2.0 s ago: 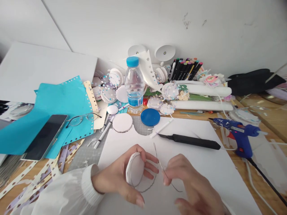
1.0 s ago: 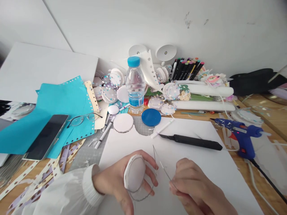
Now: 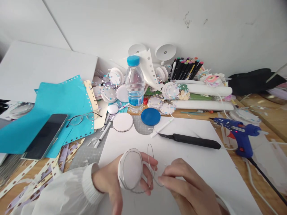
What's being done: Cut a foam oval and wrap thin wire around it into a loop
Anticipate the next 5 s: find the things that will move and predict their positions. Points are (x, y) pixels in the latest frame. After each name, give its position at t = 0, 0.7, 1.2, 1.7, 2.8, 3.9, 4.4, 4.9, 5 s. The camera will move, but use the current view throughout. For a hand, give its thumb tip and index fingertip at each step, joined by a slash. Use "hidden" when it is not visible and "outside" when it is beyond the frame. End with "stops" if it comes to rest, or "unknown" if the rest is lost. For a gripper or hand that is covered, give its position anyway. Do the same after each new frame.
white foam oval: (130, 169) (133, 160) (138, 164) (140, 167) (140, 165) (142, 174) (149, 179) (158, 198) (161, 195)
thin silver wire: (149, 170) (147, 170) (143, 175) (142, 177) (154, 170) (151, 181) (153, 179) (159, 206) (162, 202)
left hand: outside/(157, 166) (122, 194)/(153, 148) (129, 159)/(155, 188) (132, 149)/(152, 198) (139, 209)/(151, 146) (147, 202)/(158, 162) (141, 197)/(144, 153) outside/(146, 169) outside/(149, 165)
right hand: (169, 182)/(157, 182) (167, 195)/(151, 187) (172, 203)/(152, 195) unknown

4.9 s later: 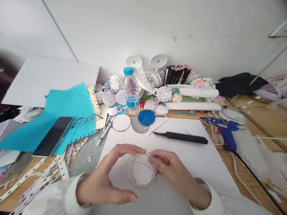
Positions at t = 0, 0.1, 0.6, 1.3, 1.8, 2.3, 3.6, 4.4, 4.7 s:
white foam oval: (143, 169) (144, 166) (146, 160) (143, 161) (138, 162) stops
thin silver wire: (141, 170) (143, 168) (146, 160) (143, 162) (138, 162) stops
water bottle with blue cap: (131, 91) (131, 91) (131, 91) (131, 91) (131, 91) (131, 91) (115, 105) (131, 90) (125, 95)
cream sheet with perforated edges: (142, 78) (142, 78) (142, 78) (142, 78) (142, 78) (142, 78) (142, 78) (142, 78) (131, 73)
black utility knife: (184, 137) (184, 137) (184, 137) (184, 137) (184, 137) (174, 136) (178, 145) (177, 142) (177, 142)
left hand: (138, 200)/(138, 155) (142, 199)/(140, 152) (153, 177)/(149, 145) (145, 169)/(147, 149) (141, 172)/(138, 151) (121, 166)/(121, 137) (123, 108)/(113, 96) (137, 91)/(126, 79) (132, 99)/(121, 86)
right hand: (148, 158)/(145, 163) (148, 155)/(146, 161) (152, 152)/(149, 156) (148, 152)/(144, 156) (152, 154)/(148, 148) (177, 139)/(171, 137) (185, 150)/(168, 136) (169, 115)/(159, 114) (146, 89)/(144, 84)

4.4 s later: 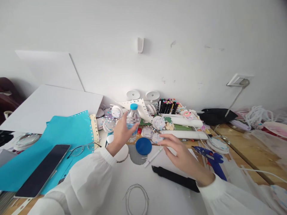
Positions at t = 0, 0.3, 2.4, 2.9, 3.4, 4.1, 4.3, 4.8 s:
water bottle with blue cap: (133, 122) (128, 127) (135, 123) stops
cream sheet with perforated edges: (141, 109) (134, 110) (161, 120) stops
black utility knife: (177, 179) (177, 179) (175, 174) (172, 168) (176, 168) (176, 168) (176, 168) (174, 161)
lilac box of beads: hidden hidden hidden (82, 159) (127, 155) (124, 163) (125, 160) (118, 152)
left hand: (138, 123)/(129, 112) (133, 130)/(125, 119) unknown
right hand: (166, 147)/(158, 146) (146, 121)/(144, 116) (179, 180)/(173, 172) (176, 174)/(171, 168) (174, 144)/(173, 140) (173, 141)/(169, 140) (175, 153)/(171, 153) (165, 159)/(163, 154)

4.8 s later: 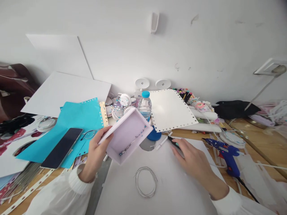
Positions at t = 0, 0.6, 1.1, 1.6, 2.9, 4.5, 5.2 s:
white foam oval: (146, 182) (146, 182) (146, 182) (146, 182) (146, 182) (146, 182) (141, 178)
black utility knife: (183, 149) (190, 155) stops
teal tweezers: (175, 143) (154, 144) (173, 154) (169, 153) (167, 179) (153, 198) (176, 159)
left hand: (113, 132)/(114, 128) (117, 155)/(116, 138) (122, 156)/(118, 136) (116, 172)/(110, 158) (140, 170)/(146, 170) unknown
right hand: (173, 146)/(171, 142) (146, 142)/(141, 138) (175, 139)/(168, 148) (165, 151)/(166, 152) (162, 180)/(164, 181) (153, 206)/(147, 199) (173, 159)/(172, 159)

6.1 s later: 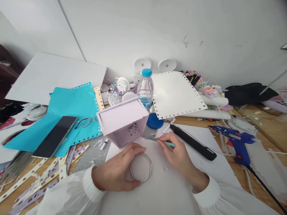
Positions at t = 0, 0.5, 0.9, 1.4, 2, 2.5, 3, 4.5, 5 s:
white foam oval: (141, 167) (142, 162) (144, 157) stops
thin silver wire: (141, 167) (142, 162) (144, 157) stops
teal tweezers: (161, 142) (172, 142) (162, 141) (176, 144) (177, 171) (178, 175) (178, 176) hidden outside
tiny pale bead: hidden hidden hidden hidden (144, 166) (144, 167) (145, 170) hidden (144, 173)
left hand: (137, 183)/(147, 151) (138, 180)/(144, 143) (136, 175)/(139, 144) (141, 173)/(145, 155) (142, 172)/(147, 166) (140, 169)/(147, 170) (141, 170)/(147, 172) (149, 208)/(154, 211) (155, 195)/outside
right hand: (160, 140)/(161, 143) (168, 140)/(170, 142) (159, 140)/(161, 142) (172, 140)/(175, 144) (178, 168)/(182, 172) (179, 173)/(182, 178) (177, 172)/(183, 181) unknown

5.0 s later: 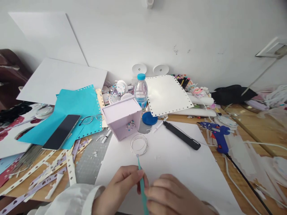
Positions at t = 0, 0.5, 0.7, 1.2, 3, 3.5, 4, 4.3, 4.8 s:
teal tweezers: (143, 188) (125, 186) (123, 186) (133, 170) (136, 166) (136, 167) (138, 169) (143, 160) (170, 160)
blue hot glue gun: (218, 134) (217, 132) (217, 132) (216, 140) hidden hidden (208, 132) stops
tiny pale bead: (138, 155) (137, 160) (137, 159) (146, 146) (145, 152) (144, 151) (144, 151) (143, 150) (153, 141)
left hand: (145, 168)/(145, 189) (134, 173)/(122, 199) (134, 172)/(121, 197) (143, 157)/(132, 175) (141, 161)/(130, 180) (142, 160)/(132, 180) (144, 160)/(136, 183) (146, 159)/(135, 174) (133, 155)/(140, 155)

